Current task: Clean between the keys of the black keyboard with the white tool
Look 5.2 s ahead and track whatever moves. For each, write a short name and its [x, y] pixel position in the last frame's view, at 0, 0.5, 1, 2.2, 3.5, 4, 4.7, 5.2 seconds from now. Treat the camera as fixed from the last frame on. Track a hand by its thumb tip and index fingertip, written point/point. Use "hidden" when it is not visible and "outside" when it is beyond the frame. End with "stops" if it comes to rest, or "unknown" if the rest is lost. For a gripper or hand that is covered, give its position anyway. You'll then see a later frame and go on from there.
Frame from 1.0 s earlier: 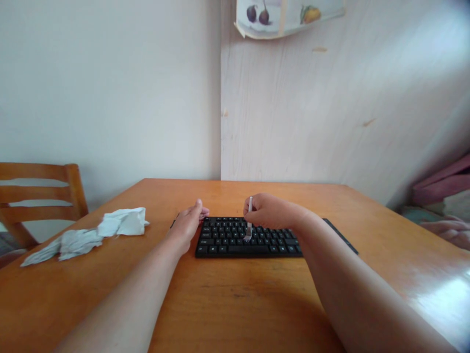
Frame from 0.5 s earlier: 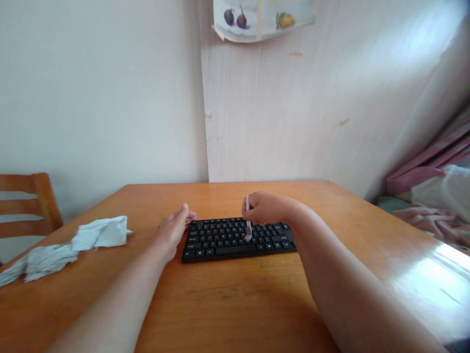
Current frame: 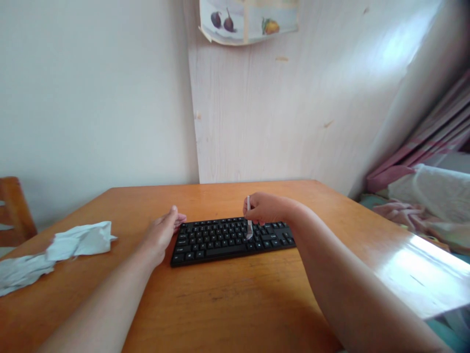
small white cleaning brush: [249, 218] [263, 217] [274, 209] [233, 205] [203, 237] [222, 232] [247, 223] [259, 221]
left hand: [178, 205]/[186, 219] [177, 206]/[186, 218] [179, 206]/[186, 218] [190, 207]/[192, 220] [181, 208]/[184, 224] stops
right hand: [252, 220]/[256, 224] [266, 219]/[264, 220] [272, 209]/[274, 211] [236, 196]/[240, 204] [201, 233]/[208, 234] [223, 229]/[224, 228] [248, 221]/[251, 224] [259, 218]/[263, 219]

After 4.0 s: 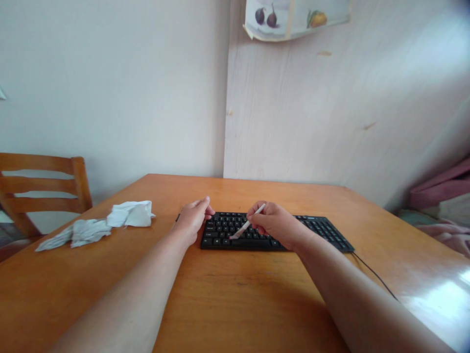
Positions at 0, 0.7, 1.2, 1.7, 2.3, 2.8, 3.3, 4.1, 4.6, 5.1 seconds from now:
small white cleaning brush: [248, 223] [274, 219] [286, 218] [297, 218] [304, 217] [289, 203] [258, 207] [272, 196] [254, 205] [239, 222]
left hand: [211, 196]/[211, 211] [212, 196]/[210, 211] [212, 197]/[210, 210] [211, 198]/[209, 210] [212, 197]/[209, 210] [218, 198]/[215, 206] [241, 210]/[246, 223] [212, 194]/[209, 206] [211, 197]/[212, 206] [212, 198]/[214, 206]
right hand: [250, 220]/[250, 219] [274, 217]/[277, 220] [286, 215]/[290, 216] [295, 214]/[307, 215] [301, 210]/[306, 214] [290, 196]/[293, 199] [261, 198]/[262, 205] [276, 189]/[279, 195] [252, 203]/[254, 206] [237, 215]/[242, 220]

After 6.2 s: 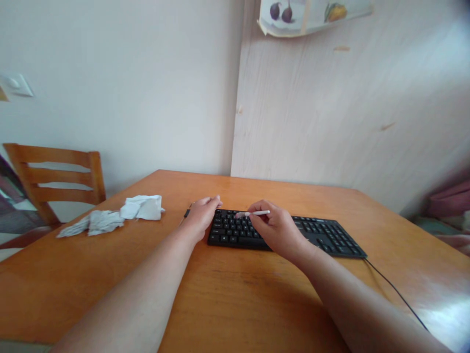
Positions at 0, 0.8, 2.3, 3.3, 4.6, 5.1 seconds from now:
small white cleaning brush: [252, 214] [248, 222] [258, 222] [259, 215] [262, 210] [264, 215]
right hand: [252, 216]/[250, 219] [250, 225]/[245, 228] [258, 223]/[256, 229] [256, 216]/[258, 221] [259, 210]/[259, 216] [262, 216]/[264, 223]

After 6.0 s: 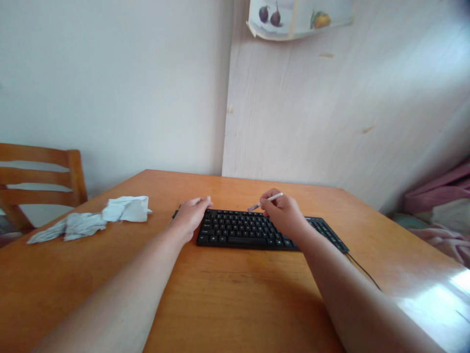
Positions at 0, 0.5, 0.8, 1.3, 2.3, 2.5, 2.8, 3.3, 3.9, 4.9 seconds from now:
small white cleaning brush: [265, 202] [256, 209] [258, 214] [262, 220] [262, 207] [262, 209] [263, 213] [268, 219] [273, 226] [266, 208]
right hand: [262, 201]/[262, 206] [253, 211]/[254, 217] [258, 215]/[259, 220] [261, 220]/[263, 227] [257, 207]/[259, 213] [260, 211]/[262, 217] [263, 214]/[265, 221] [267, 218]/[274, 227] [270, 221]/[276, 226] [265, 210]/[266, 215]

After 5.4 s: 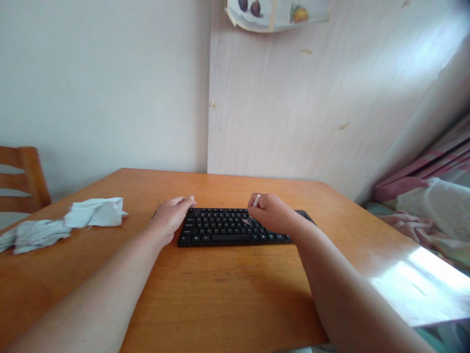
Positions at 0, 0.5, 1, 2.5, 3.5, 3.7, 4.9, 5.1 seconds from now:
small white cleaning brush: [253, 209] [257, 214] [261, 220] [258, 187] [254, 190] [255, 190] [269, 198] [265, 201]
left hand: [195, 197]/[196, 206] [196, 197]/[196, 206] [196, 197]/[196, 206] [247, 200]/[243, 214] [240, 206]/[238, 213] [241, 205]/[238, 216] [247, 219]/[239, 216] [255, 231]/[241, 211]
right hand: [253, 211]/[256, 217] [256, 215]/[264, 224] [260, 219]/[267, 224] [257, 181]/[254, 188] [253, 182]/[251, 193] [256, 183]/[252, 191] [265, 197]/[265, 200] [262, 201]/[260, 205]

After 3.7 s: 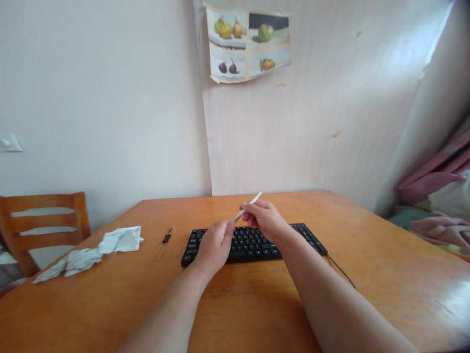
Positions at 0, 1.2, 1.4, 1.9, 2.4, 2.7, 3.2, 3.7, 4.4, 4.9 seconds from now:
small white cleaning brush: [245, 209] [263, 215] [260, 218] [261, 217] [260, 221] [259, 224] [261, 228] [262, 232] [262, 227] [265, 224]
left hand: [233, 224]/[234, 234] [242, 237]/[237, 235] [251, 248]/[239, 230] [254, 263]/[239, 228] [252, 259]/[238, 229] stops
right hand: [243, 204]/[243, 211] [258, 214]/[260, 217] [256, 218]/[256, 222] [257, 217]/[259, 224] [256, 220]/[259, 227] [257, 223]/[262, 231] [259, 226]/[266, 234] [260, 230]/[268, 238] [260, 224]/[267, 235] [261, 221]/[268, 231]

